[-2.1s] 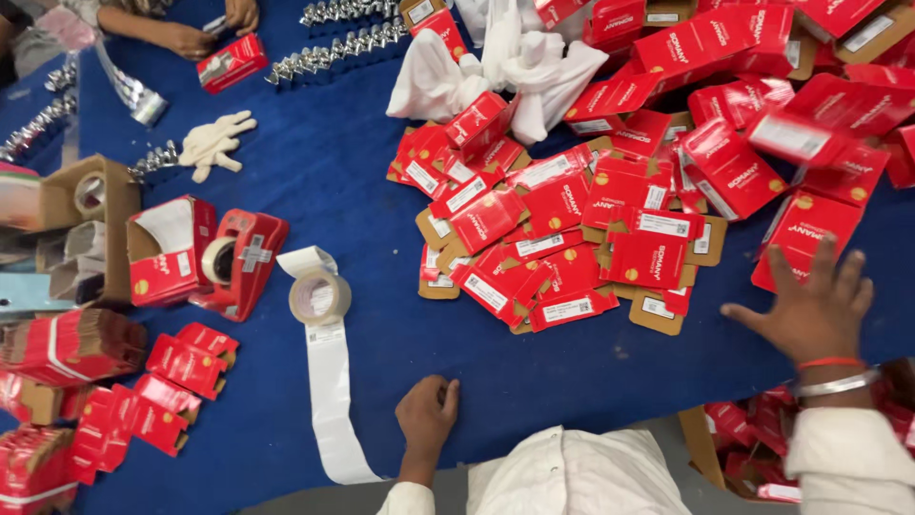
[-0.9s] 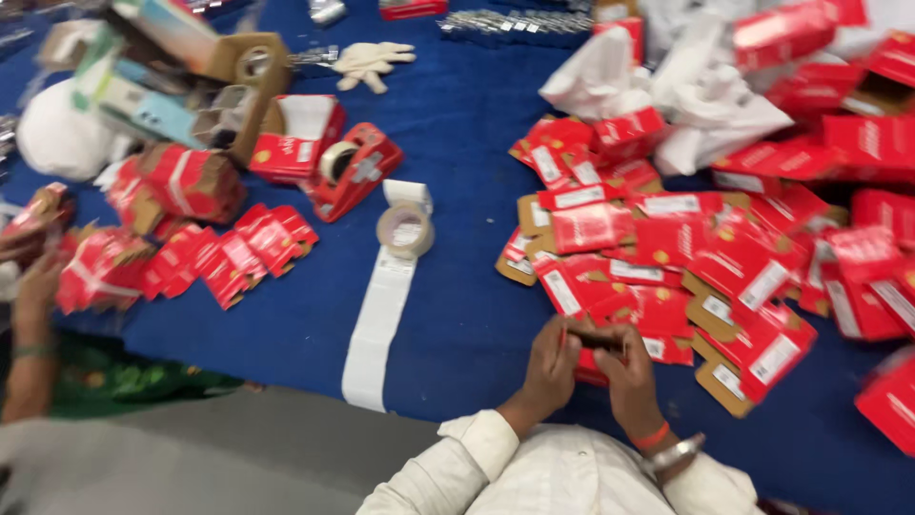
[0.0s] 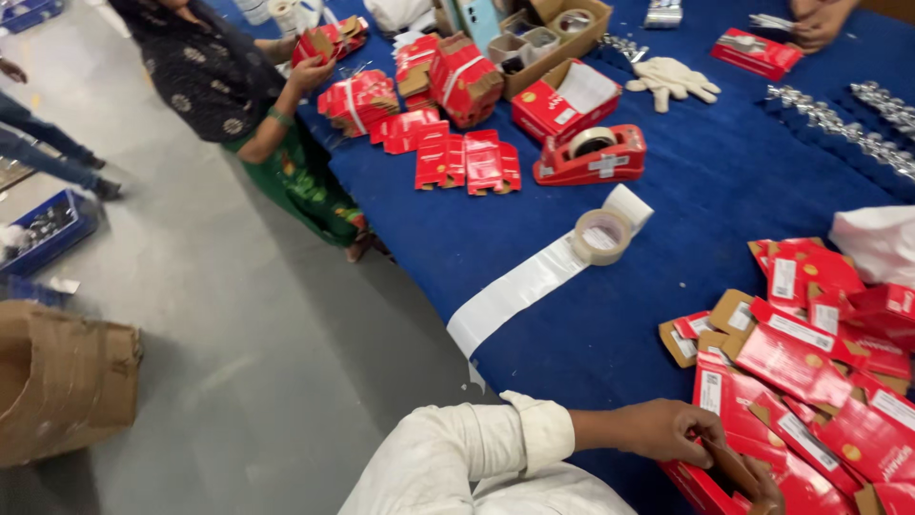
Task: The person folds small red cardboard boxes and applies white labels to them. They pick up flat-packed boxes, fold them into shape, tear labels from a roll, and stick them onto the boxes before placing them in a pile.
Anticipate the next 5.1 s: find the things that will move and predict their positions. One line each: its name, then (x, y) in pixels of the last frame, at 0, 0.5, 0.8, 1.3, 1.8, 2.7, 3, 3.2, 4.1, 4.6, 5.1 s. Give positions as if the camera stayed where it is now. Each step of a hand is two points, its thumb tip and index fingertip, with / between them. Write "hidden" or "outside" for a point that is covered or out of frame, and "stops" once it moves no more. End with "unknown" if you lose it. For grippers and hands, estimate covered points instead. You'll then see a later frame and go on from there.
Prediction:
small red cardboard box: (715, 473) (709, 471) (715, 493) outside hidden hidden hidden hidden hidden hidden hidden
small red cardboard box: (872, 441) (872, 441) (872, 441) (872, 441) outside (726, 454) (740, 475) (729, 473) (739, 481) (727, 466) (717, 463)
left hand: (706, 466)/(715, 451) (697, 469)/(701, 463) (706, 483)/(714, 465) (708, 425)/(710, 412) (709, 447)/(709, 438) (754, 459)/(775, 426) (768, 484)/(780, 435) (759, 467)/(768, 443) (767, 469)/(779, 466) (766, 467)/(769, 437) (741, 460)/(733, 432)
right hand: (735, 454)/(751, 440) (718, 437)/(742, 421) (711, 496)/(728, 469) outside outside (730, 503)/(840, 483) (709, 496)/(790, 462) (750, 500)/(786, 476) (785, 499)/(783, 475) (765, 483)/(774, 469) (756, 481)/(773, 457)

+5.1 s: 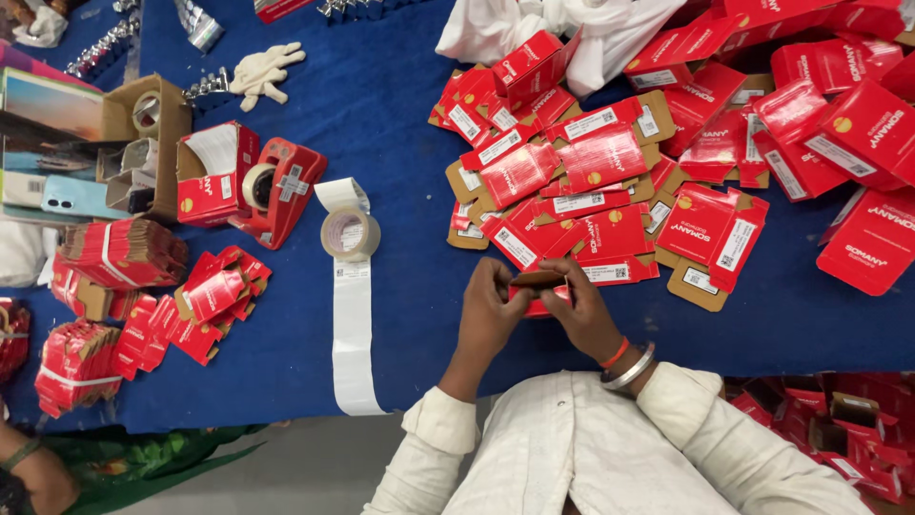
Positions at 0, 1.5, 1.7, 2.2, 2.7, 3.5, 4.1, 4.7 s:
small red cardboard box: (540, 292) (551, 302) (551, 289) (779, 61) hidden hidden hidden hidden
small red cardboard box: (712, 237) (712, 237) (712, 237) (712, 237) (741, 230) (589, 286) (564, 290) (554, 289)
left hand: (529, 291)/(508, 281) (536, 298)/(526, 285) (529, 279)/(527, 271) (510, 283)/(506, 276) (513, 283)/(509, 277) (580, 333)/(569, 242) (545, 284)/(547, 253) (542, 281)/(534, 270)
right hand: (547, 292)/(541, 264) (556, 310)/(552, 285) (551, 321)/(553, 263) (778, 166)/(784, 160) (719, 221)/(796, 169) (557, 330)/(610, 242) (575, 289)/(584, 243) (569, 286)/(563, 267)

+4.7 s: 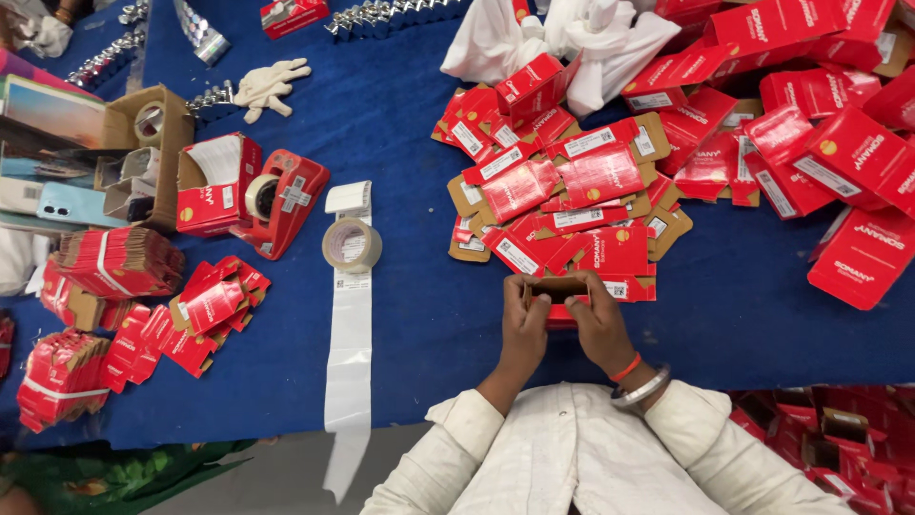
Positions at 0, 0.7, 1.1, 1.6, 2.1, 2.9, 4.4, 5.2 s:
small red cardboard box: (558, 300) (567, 301) (565, 304) (567, 307) (601, 292) hidden hidden hidden
small red cardboard box: (600, 166) (600, 166) (600, 166) (600, 166) (600, 166) (600, 166) (544, 296) (548, 273)
left hand: (543, 294)/(535, 283) (551, 300)/(546, 283) (545, 301)/(551, 292) (551, 305)/(550, 293) (511, 285)/(511, 279) (522, 300)/(518, 295) (528, 293)/(529, 280) (536, 282)/(524, 275)
right hand: (570, 299)/(564, 280) (576, 306)/(565, 279) (577, 306)/(562, 289) (571, 312)/(565, 291) (604, 297)/(623, 271) (610, 207)/(576, 127) (560, 282)/(548, 276) (554, 273)/(539, 262)

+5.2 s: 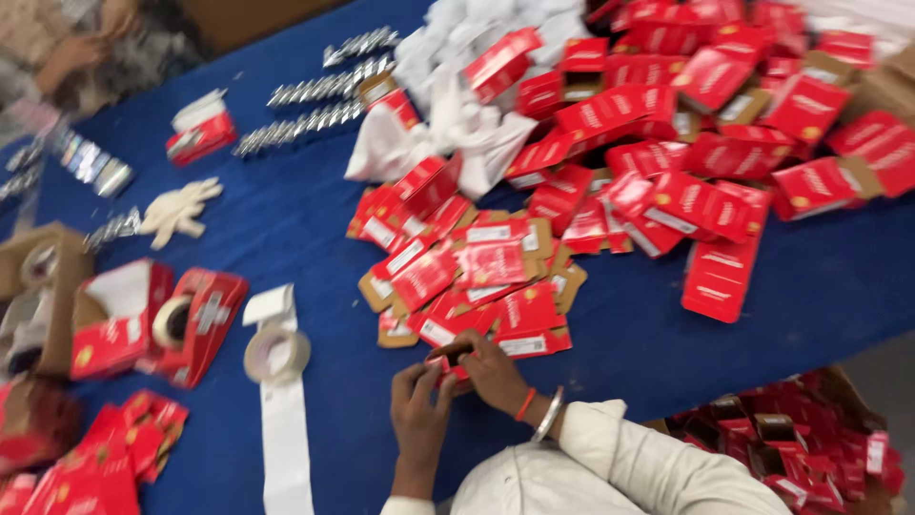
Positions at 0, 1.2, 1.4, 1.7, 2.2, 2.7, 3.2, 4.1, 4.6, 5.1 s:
small red cardboard box: (455, 363) (450, 383) (454, 391) (453, 386) (609, 54) hidden hidden hidden hidden hidden
small red cardboard box: (496, 256) (496, 256) (496, 256) (496, 256) (496, 256) (487, 256) (475, 253) (456, 371) (451, 373) (447, 370)
left hand: (446, 374)/(434, 369) (438, 384)/(437, 382) (445, 392)/(434, 386) (428, 375)/(425, 371) (419, 382)/(415, 382) (416, 385)/(413, 385) (417, 385)/(413, 386) (448, 382)/(437, 363) (433, 376)/(421, 377) (433, 375)/(421, 362)
right hand: (463, 361)/(448, 353) (462, 391)/(457, 385) (455, 397)/(448, 376) (457, 405)/(443, 366) (566, 175)/(556, 171) (495, 286)/(470, 220) (489, 287)/(470, 216) (462, 365)/(455, 344) (457, 359)/(449, 350) (456, 370)/(440, 352)

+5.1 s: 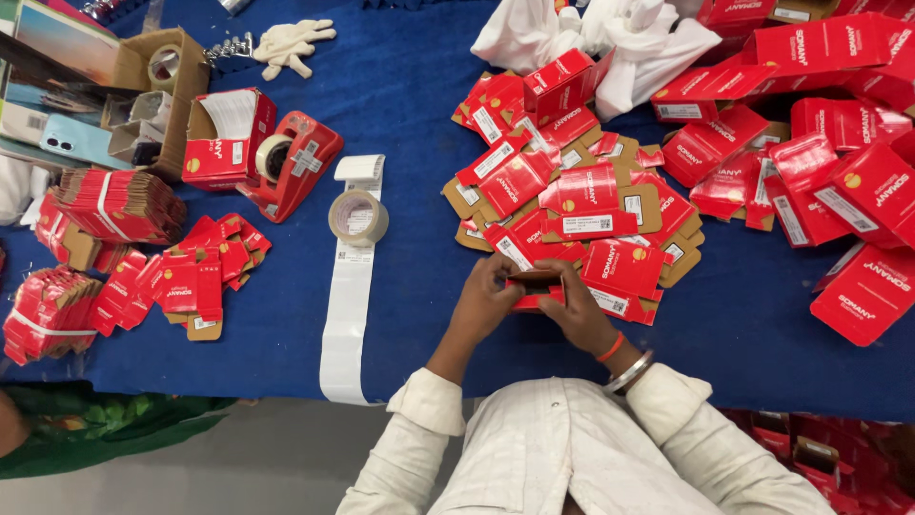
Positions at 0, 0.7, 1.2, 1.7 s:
small red cardboard box: (536, 290) (534, 303) (529, 299) (831, 93)
left hand: (520, 290)/(512, 273) (513, 295)/(517, 290) (508, 282)/(504, 275) (489, 299)/(485, 293)
right hand: (549, 295)/(537, 271) (544, 307)/(533, 300) (527, 315)/(530, 277) (834, 156)/(805, 145)

